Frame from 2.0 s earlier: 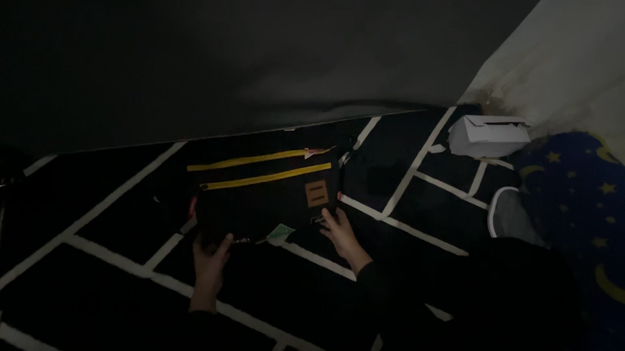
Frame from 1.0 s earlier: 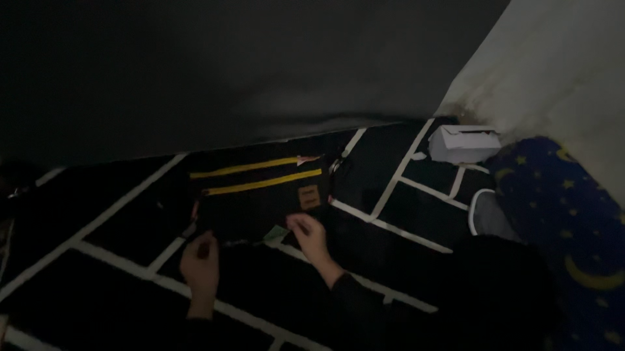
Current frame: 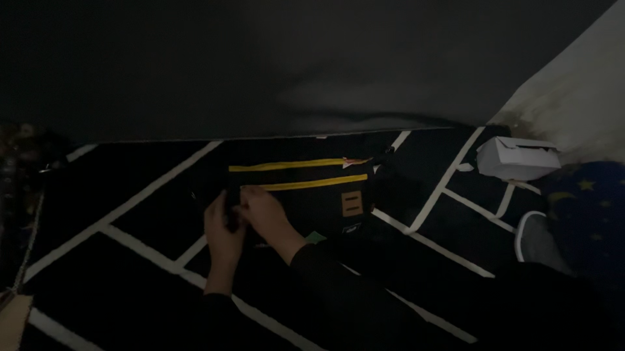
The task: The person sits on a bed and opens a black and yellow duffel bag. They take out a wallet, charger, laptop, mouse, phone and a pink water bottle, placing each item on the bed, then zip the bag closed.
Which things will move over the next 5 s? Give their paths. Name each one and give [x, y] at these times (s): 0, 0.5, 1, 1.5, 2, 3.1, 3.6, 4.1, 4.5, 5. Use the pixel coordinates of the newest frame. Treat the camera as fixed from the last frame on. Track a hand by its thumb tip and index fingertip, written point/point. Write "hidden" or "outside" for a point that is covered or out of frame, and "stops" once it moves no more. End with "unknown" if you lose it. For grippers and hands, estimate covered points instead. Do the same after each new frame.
black bag with yellow zippers: [301, 198] [302, 198] [299, 203] [301, 203] [307, 206] [304, 212] stops
white plug charger: hidden hidden hidden hidden hidden [278, 206] [274, 203] [317, 194] [367, 259] [364, 259]
left hand: [243, 214]/[223, 189] [255, 216]/[235, 188] [256, 220]/[235, 192] [258, 222]/[239, 191] [281, 212]/[281, 192] [271, 238]/[284, 226] [279, 240]/[289, 226] [285, 246]/[286, 225] [277, 237]/[282, 222] [276, 238]/[280, 223]
right hand: [235, 206]/[243, 202] [261, 189]/[258, 182] [339, 189]/[336, 186] [377, 186]/[375, 183] [340, 207]/[340, 184] [328, 226]/[329, 207] [278, 211]/[272, 194] [316, 205]/[323, 190] [363, 255]/[370, 255] [355, 262]/[368, 258]

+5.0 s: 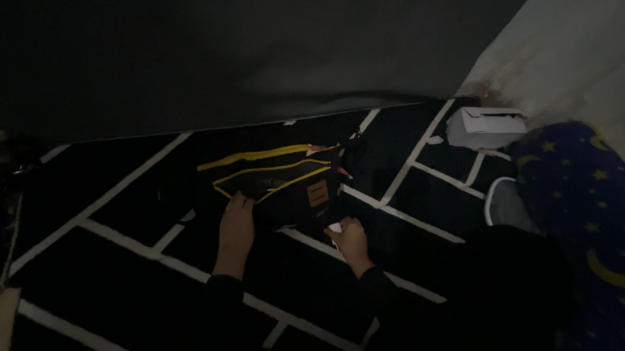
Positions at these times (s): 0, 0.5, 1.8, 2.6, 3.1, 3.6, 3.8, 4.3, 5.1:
keys with strap and white card: [267, 184] [267, 184] [266, 157] [286, 185] [291, 227] [313, 264] [311, 264] [313, 247] [308, 255]
left hand: [245, 215]/[248, 201] [256, 214]/[254, 199] [277, 208]/[255, 181] [283, 210]/[274, 192] [290, 226]/[275, 212] [298, 264]/[294, 253] [303, 269]/[296, 257] [311, 257]/[299, 240] [282, 222]/[274, 200]
right hand: [326, 234]/[339, 229] [279, 180]/[277, 171] [267, 147]/[267, 135] [294, 163]/[287, 151] [310, 213]/[299, 210] [323, 251]/[318, 242] [318, 264]/[319, 246] [314, 253]/[317, 241] [308, 213]/[304, 203]

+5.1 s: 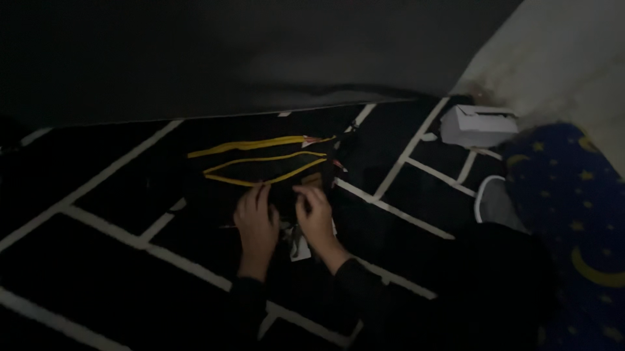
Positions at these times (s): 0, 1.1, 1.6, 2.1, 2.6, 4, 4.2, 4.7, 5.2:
dark wallet with red edge: hidden [252, 193] [258, 190] [252, 168] [257, 176] [273, 258] [274, 255] [285, 248] [307, 241]
left hand: [273, 208]/[265, 185] [262, 212]/[257, 216] [253, 199]/[246, 204] [253, 181]/[245, 166] [247, 162]/[240, 147] [281, 279]/[249, 266] [282, 275]/[250, 261] [293, 268]/[264, 250] [317, 262]/[287, 246]
right hand: [299, 199]/[295, 189] [267, 205]/[265, 189] [267, 199]/[262, 188] [259, 172]/[253, 158] [267, 148]/[260, 135] [289, 275]/[295, 262] [290, 272]/[297, 260] [300, 263]/[306, 248] [323, 255]/[328, 240]

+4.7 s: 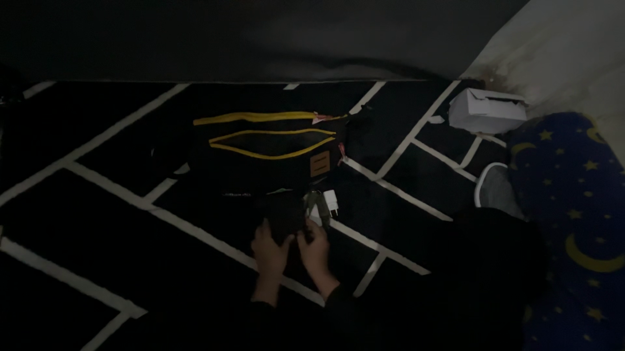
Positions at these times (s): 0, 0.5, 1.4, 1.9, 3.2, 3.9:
dark wallet with red edge: [286, 216] [308, 211] [297, 209] stops
flat black phone: hidden hidden hidden hidden [280, 135] [263, 236]
left hand: [292, 237]/[264, 217] [317, 232]/[288, 215] [257, 157]/[248, 161] [256, 176]/[247, 188] [259, 168]/[253, 156] [262, 241]/[245, 237]
right hand: [300, 233]/[306, 218] [322, 226]/[328, 213] [269, 141]/[265, 137] [282, 155]/[283, 156] [293, 127]/[290, 113] [268, 216]/[273, 205]

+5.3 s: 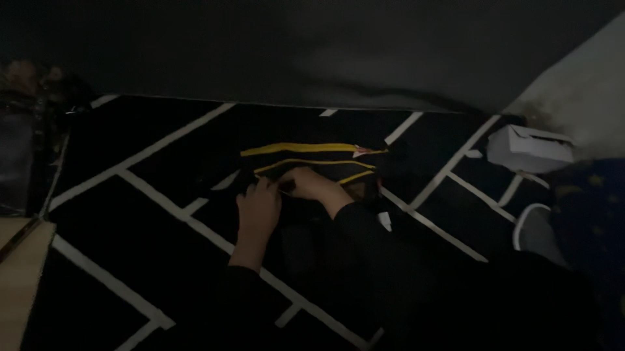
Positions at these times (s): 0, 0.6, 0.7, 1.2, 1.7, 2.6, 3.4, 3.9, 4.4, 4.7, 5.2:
clear plastic pouch: hidden hidden hidden [285, 195] [301, 172] hidden hidden hidden hidden hidden hidden
white rounded power bank: hidden hidden hidden hidden hidden hidden hidden hidden hidden [300, 171] [298, 226]
left hand: [274, 196]/[274, 187] [276, 206]/[272, 204] [275, 208]/[271, 207] [269, 207]/[262, 215] [292, 184]/[275, 167] [274, 216]/[282, 200] [271, 233]/[271, 244] [285, 234]/[278, 230] [289, 221]/[288, 216] [289, 212]/[282, 200] [287, 222]/[281, 217]
right hand: [287, 190]/[280, 179] [285, 200]/[284, 200] [284, 202]/[283, 202] [290, 186]/[286, 184] [307, 150]/[305, 149] [283, 202]/[287, 209] [302, 214]/[288, 199] [292, 214]/[287, 201] [297, 210]/[295, 207] [313, 180]/[310, 171] [308, 219]/[302, 218]

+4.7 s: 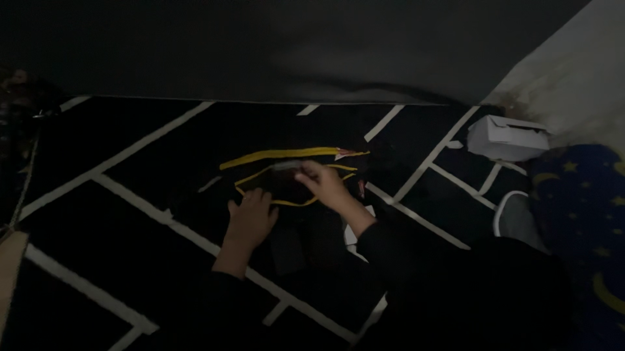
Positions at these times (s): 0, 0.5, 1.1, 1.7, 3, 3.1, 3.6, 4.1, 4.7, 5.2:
white rounded power bank: [285, 168] [285, 222] [253, 243] hidden [244, 244] stops
small black case with yellow trim: hidden hidden hidden hidden [309, 178] [313, 176] [297, 265] [293, 266] [289, 252] [290, 250]
left hand: [276, 209]/[269, 197] [273, 219]/[268, 215] [244, 251]/[239, 234] [280, 211]/[277, 193] [292, 224]/[288, 205] [298, 214]/[286, 192] [270, 251]/[264, 236] [272, 259]/[271, 241] [266, 246]/[271, 241] [282, 216]/[285, 207]
right hand: [298, 177]/[296, 168] [295, 216]/[289, 215] [255, 235]/[265, 227] [296, 185]/[291, 180] [314, 185]/[309, 152] [317, 183]/[315, 144] [306, 259]/[308, 237] [294, 261]/[306, 246] [289, 242]/[296, 233] [299, 185]/[296, 180]

